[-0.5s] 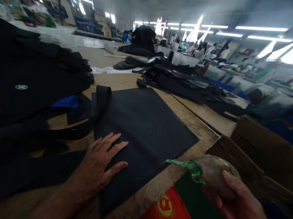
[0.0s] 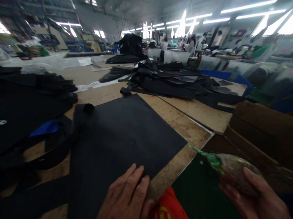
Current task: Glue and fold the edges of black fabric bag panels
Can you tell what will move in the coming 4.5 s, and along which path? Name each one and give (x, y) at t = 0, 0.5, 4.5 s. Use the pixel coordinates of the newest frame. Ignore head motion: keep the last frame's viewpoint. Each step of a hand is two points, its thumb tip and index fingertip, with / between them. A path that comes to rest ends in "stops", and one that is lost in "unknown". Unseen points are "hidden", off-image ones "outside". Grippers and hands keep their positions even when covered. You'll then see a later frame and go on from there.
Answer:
glue bottle with green nozzle: (233, 172) (213, 166) outside
black fabric strip: (62, 152) (62, 152) (95, 157)
left hand: (147, 201)/(147, 180) (164, 184)/(162, 166) outside
right hand: (240, 166)/(235, 166) (213, 165)/(214, 155) (106, 173)/(95, 181)

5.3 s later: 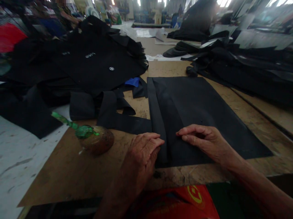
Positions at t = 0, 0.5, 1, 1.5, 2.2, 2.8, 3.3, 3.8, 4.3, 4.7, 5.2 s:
left hand: (156, 147)/(165, 144) (163, 148)/(171, 145) (168, 151)/(172, 148) (164, 145)/(170, 140) (168, 148)/(172, 142) (161, 143)/(169, 140) (155, 146)/(173, 151) (160, 147)/(170, 153) (156, 147)/(169, 153) (156, 148)/(169, 153) (155, 153)/(171, 155)
right hand: (181, 137)/(177, 136) (178, 141)/(174, 139) (178, 141)/(173, 140) (178, 141)/(174, 140) (179, 141)/(174, 140) (178, 140)/(173, 139) (179, 141)/(173, 140) (178, 141)/(172, 140) (182, 138)/(176, 132) (182, 142)/(175, 136) (181, 143)/(175, 138)

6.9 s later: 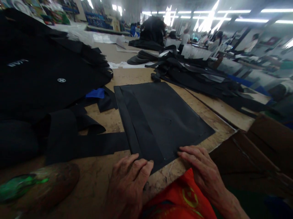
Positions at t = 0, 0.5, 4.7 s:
black fabric strip: (156, 77) (156, 77) (185, 108)
right hand: (191, 162)/(178, 155) (184, 167)/(173, 165) (201, 118)/(192, 117)

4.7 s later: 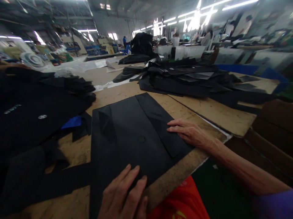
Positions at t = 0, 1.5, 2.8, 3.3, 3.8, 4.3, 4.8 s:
right hand: (177, 131)/(167, 132) (198, 136)/(188, 142) (193, 162)/(179, 156) (196, 154)/(183, 153) (193, 156)/(179, 153) (193, 156)/(177, 145) (198, 153)/(185, 146)

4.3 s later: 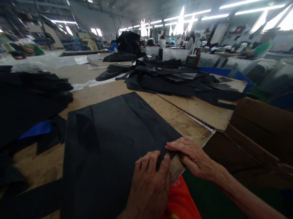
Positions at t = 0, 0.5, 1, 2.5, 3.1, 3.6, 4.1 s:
black fabric bag panel: (117, 146) (117, 146) (117, 146) (103, 163) (91, 174) (89, 171) (85, 170)
left hand: (166, 170)/(170, 156) (167, 170)/(169, 156) (171, 175)/(169, 159) (4, 144)/(58, 135) (10, 212)/(33, 177) (10, 204)/(32, 177) (10, 202)/(30, 178)
right hand: (183, 156)/(167, 146) (188, 152)/(175, 146) (175, 133)/(173, 126) (61, 157)/(65, 156) (109, 169)/(104, 169) (120, 170)/(103, 167) (114, 169)/(107, 168)

